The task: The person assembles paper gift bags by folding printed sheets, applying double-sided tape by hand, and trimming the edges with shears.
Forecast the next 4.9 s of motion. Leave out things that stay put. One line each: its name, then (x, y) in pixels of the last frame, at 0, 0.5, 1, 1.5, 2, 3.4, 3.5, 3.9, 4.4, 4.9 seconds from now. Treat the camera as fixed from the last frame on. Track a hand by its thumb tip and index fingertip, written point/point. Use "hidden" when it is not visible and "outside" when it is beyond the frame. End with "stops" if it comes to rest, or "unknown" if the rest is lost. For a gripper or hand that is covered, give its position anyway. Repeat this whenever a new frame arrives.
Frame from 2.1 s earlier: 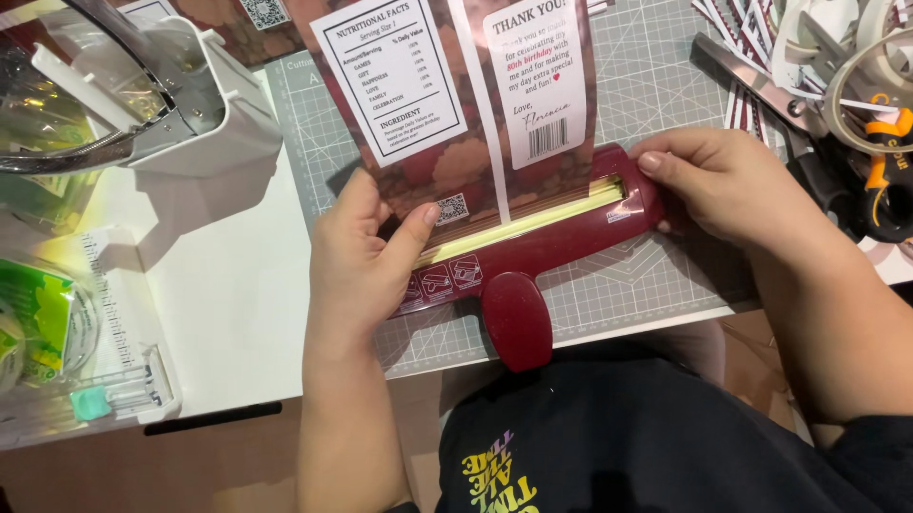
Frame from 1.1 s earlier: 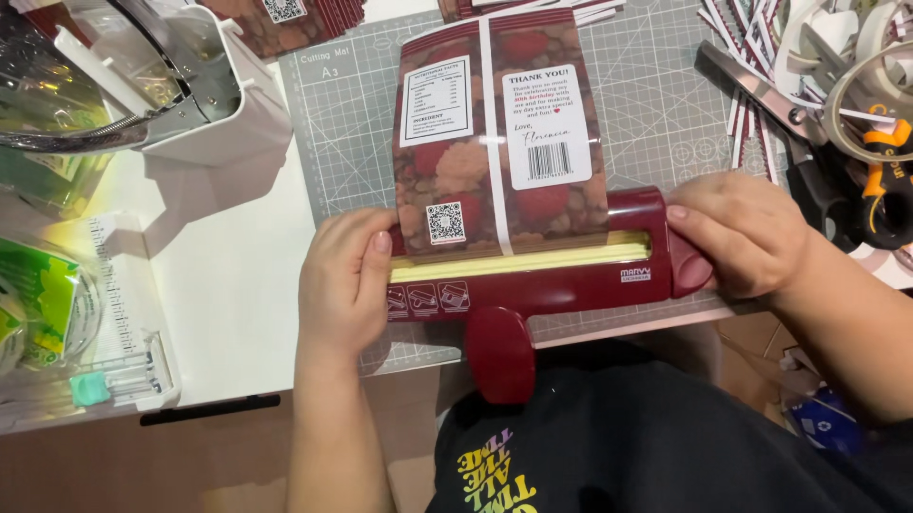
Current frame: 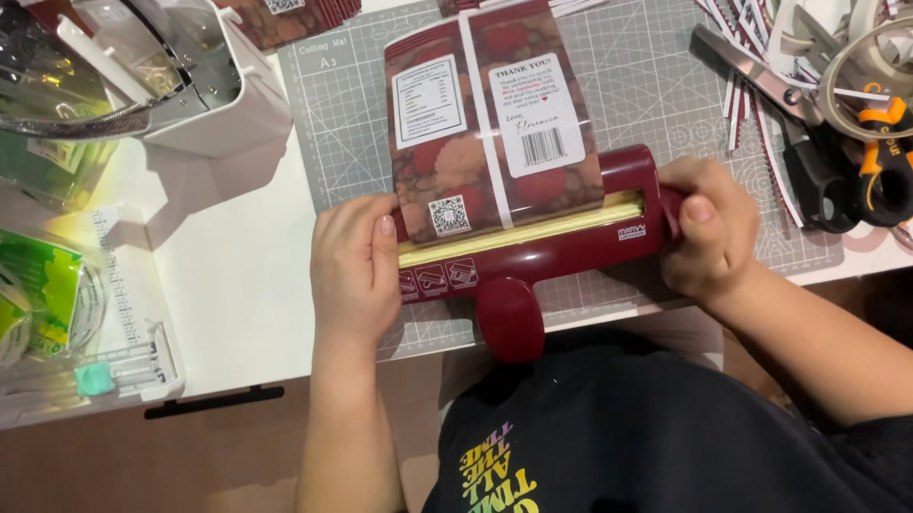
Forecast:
printed maroon paper gift bag: (488, 121) (493, 123) (502, 132) (499, 121) (499, 133) (572, 231) (575, 187) (575, 70) (545, 111) (527, 117)
maroon paper crimper: (499, 252) (504, 263) (505, 275) (509, 272) (506, 271) (565, 384) (565, 384) (565, 384) (565, 384) (514, 293)
left hand: (383, 220)/(396, 201) (384, 222)/(399, 206) (386, 224)/(404, 207) (385, 224)/(400, 208) (382, 223)/(400, 205) (484, 121)/(518, 139) (494, 78)/(519, 32) (504, 206)/(508, 212) (459, 238)/(471, 202) (446, 236)/(442, 231)
right hand: (699, 198)/(655, 191) (692, 213)/(667, 215) (695, 259)/(657, 214) (697, 190)/(663, 223) (680, 224)/(679, 206) (674, 174)/(658, 115) (670, 155)/(656, 153) (715, 132)/(672, 73) (668, 188)/(652, 146) (610, 183)/(630, 128)

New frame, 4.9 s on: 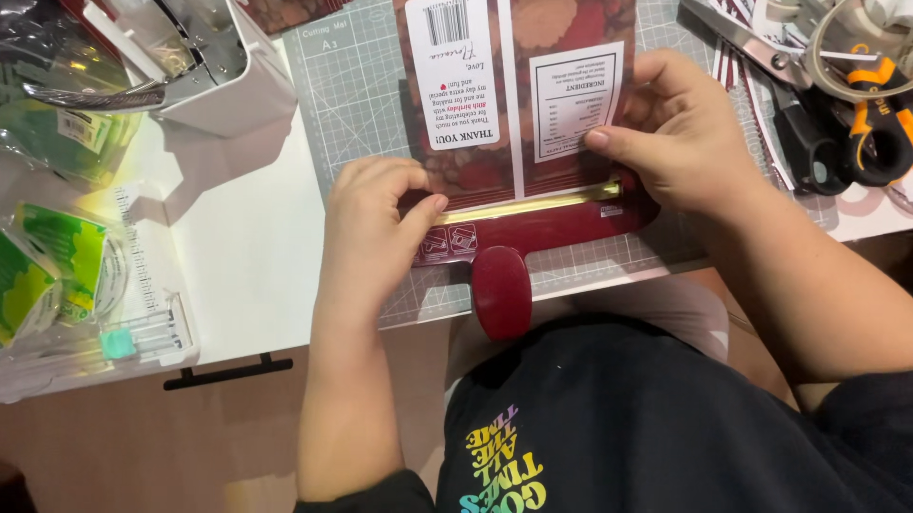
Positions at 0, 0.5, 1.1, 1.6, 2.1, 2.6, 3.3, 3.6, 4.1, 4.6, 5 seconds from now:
printed maroon paper gift bag: (511, 78) (515, 83) (514, 76) (515, 71) (520, 73) (499, 70) (529, 75) (576, 50) (520, 71) (494, 80) (503, 82)
maroon paper crimper: (492, 228) (505, 217) (512, 213) (510, 210) (509, 212) (511, 211) (509, 218) (509, 218) (497, 224) stops
left hand: (439, 198)/(435, 193) (447, 203)/(432, 186) (475, 111)/(461, 68) (478, 125)/(480, 88) (484, 133)/(486, 101) (453, 123)/(447, 87) (496, 151)/(494, 115) (460, 166)/(476, 167) (432, 196)/(419, 202) (427, 203)/(420, 197) (427, 203)/(420, 200)
right hand: (592, 140)/(610, 85) (591, 157)/(596, 108) (592, 188)/(584, 110) (596, 175)/(596, 161) (604, 176)/(612, 167) (598, 165)/(612, 168) (621, 153)/(615, 124) (645, 114)/(654, 91) (604, 140)/(605, 115) (590, 150)/(582, 125) (581, 162)/(574, 129)

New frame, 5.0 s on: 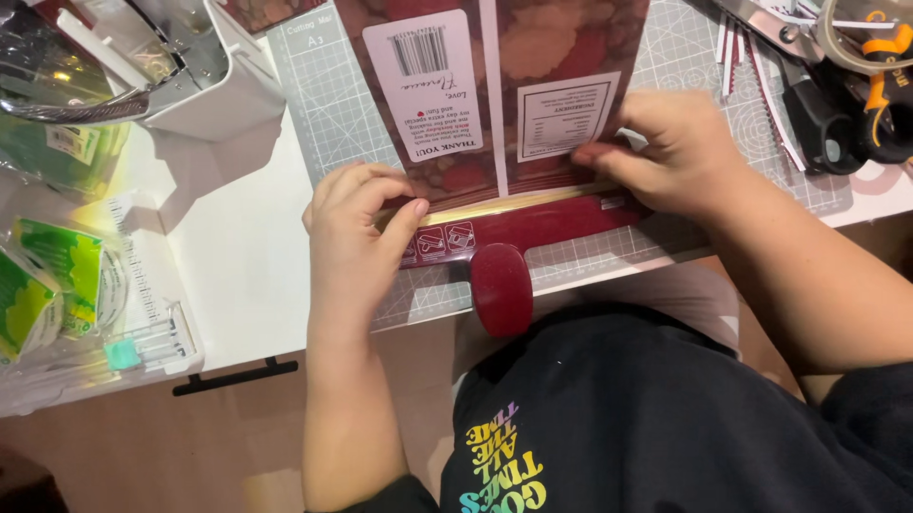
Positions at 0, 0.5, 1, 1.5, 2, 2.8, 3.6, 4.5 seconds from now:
left hand: (421, 204)/(414, 201) (422, 202)/(413, 199) (432, 192)/(393, 141) (438, 151)/(427, 113) (436, 171)/(424, 133) (444, 190)/(425, 162) (428, 210)/(413, 212) (426, 210)/(417, 201)
right hand: (579, 153)/(571, 120) (582, 175)/(571, 146) (582, 178)/(568, 140) (584, 178)/(567, 147) (580, 176)/(565, 145) (575, 176)/(562, 127) (572, 177)/(559, 132) (580, 182)/(569, 116)

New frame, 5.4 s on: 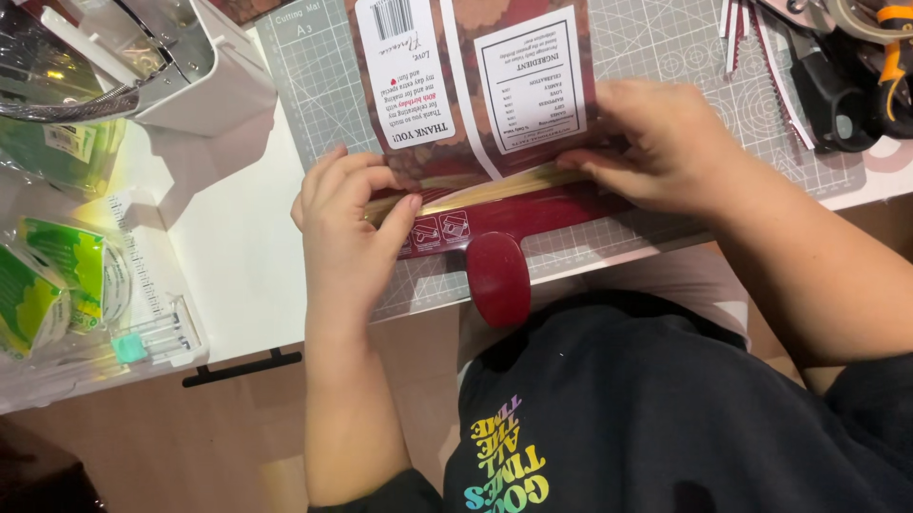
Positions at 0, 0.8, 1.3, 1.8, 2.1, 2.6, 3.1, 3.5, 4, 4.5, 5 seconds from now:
printed maroon paper gift bag: (464, 71) (476, 65) (491, 74) (491, 68) (493, 64) (492, 58) (496, 64) (495, 68) (493, 77) (491, 91) (484, 85)
left hand: (414, 200)/(402, 188) (471, 181)/(428, 35) (463, 189)/(477, 81) (471, 176)/(524, 162) (456, 195)/(517, 176) (439, 183)/(515, 166) (430, 188)/(517, 170) (408, 173)/(490, 125) (392, 185)/(393, 161) (376, 187)/(387, 162) (377, 185)/(384, 160)
right hand: (569, 161)/(559, 107) (572, 173)/(575, 122) (579, 169)/(593, 148) (584, 152)/(599, 133) (588, 163)/(598, 146) (602, 163)/(604, 130) (655, 206)/(658, 139) (654, 195)/(653, 134) (653, 225)/(651, 147) (665, 230)/(665, 147) (668, 185)/(657, 163)

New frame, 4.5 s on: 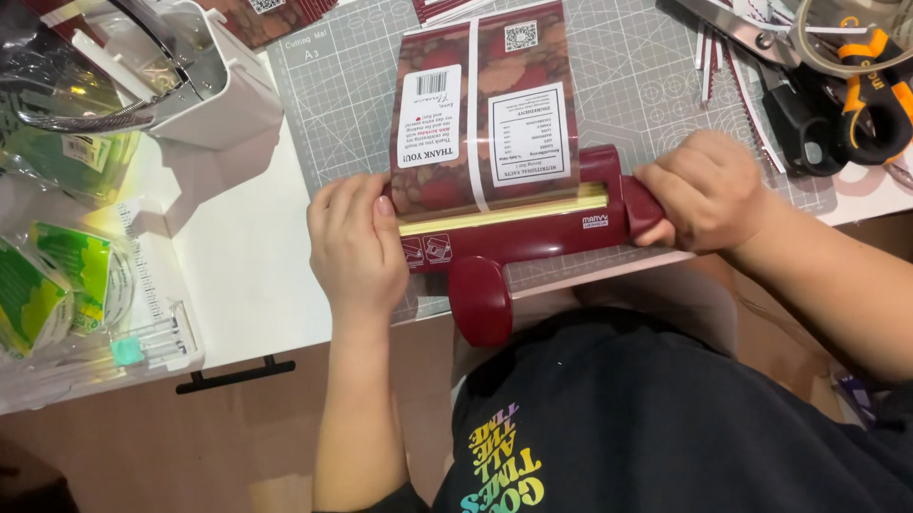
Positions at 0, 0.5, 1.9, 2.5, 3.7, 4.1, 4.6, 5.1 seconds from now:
printed maroon paper gift bag: (482, 117) (476, 111) (480, 126) (483, 125) (484, 129) (475, 137) (377, 132) (449, 143)
maroon paper crimper: (476, 234) (481, 226) (481, 242) (478, 248) (482, 250) (481, 268) (406, 286) (460, 268)
left hand: (374, 202)/(385, 179) (375, 200)/(383, 177) (379, 201)/(386, 179) (377, 203)/(389, 183) (384, 199)/(390, 180) (378, 202)/(379, 185) (315, 207)/(319, 216) (426, 243)/(409, 165)
right hand: (644, 247)/(644, 171) (646, 205)/(639, 186) (636, 209)/(632, 213) (632, 224)/(630, 200) (640, 210)/(632, 194) (629, 210)/(624, 194) (527, 193)/(516, 179) (804, 130)/(834, 109)

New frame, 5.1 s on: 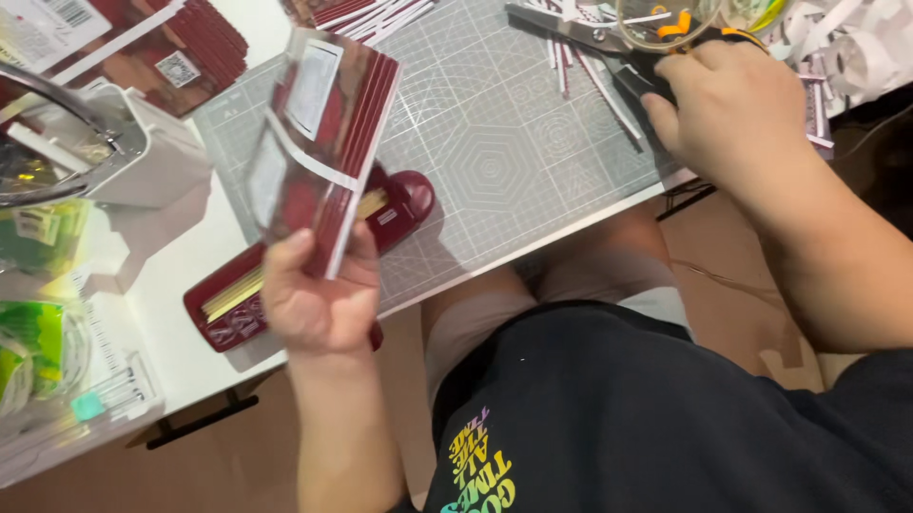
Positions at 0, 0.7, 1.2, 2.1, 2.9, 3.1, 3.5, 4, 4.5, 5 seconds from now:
printed maroon paper gift bag: (317, 150) (347, 164) (305, 212) (370, 140) (404, 94) (386, 111) (397, 104) (403, 104) (434, 90) (363, 159)
black-handled pinking shears: (611, 43) (616, 45) (671, 28) (627, 45) (564, 191) (564, 190) (564, 191) (560, 186) (571, 195) (585, 195)
left hand: (311, 236)/(290, 175) (408, 214)/(432, 186) (443, 189)/(447, 220) (460, 181)/(467, 169) (479, 129)/(486, 116) (485, 140)/(492, 130) (491, 133)/(500, 123) (490, 153)/(488, 129) (445, 151)/(417, 102) (484, 173)/(461, 134)
right hand: (646, 97)/(665, 76) (669, 95)/(687, 69) (690, 50)/(665, 49) (649, 112)/(611, 106) (631, 283)/(559, 231) (627, 286)/(559, 233) (613, 287)/(559, 244) (577, 281)/(581, 258) (596, 289)/(577, 257) (657, 296)/(561, 241)

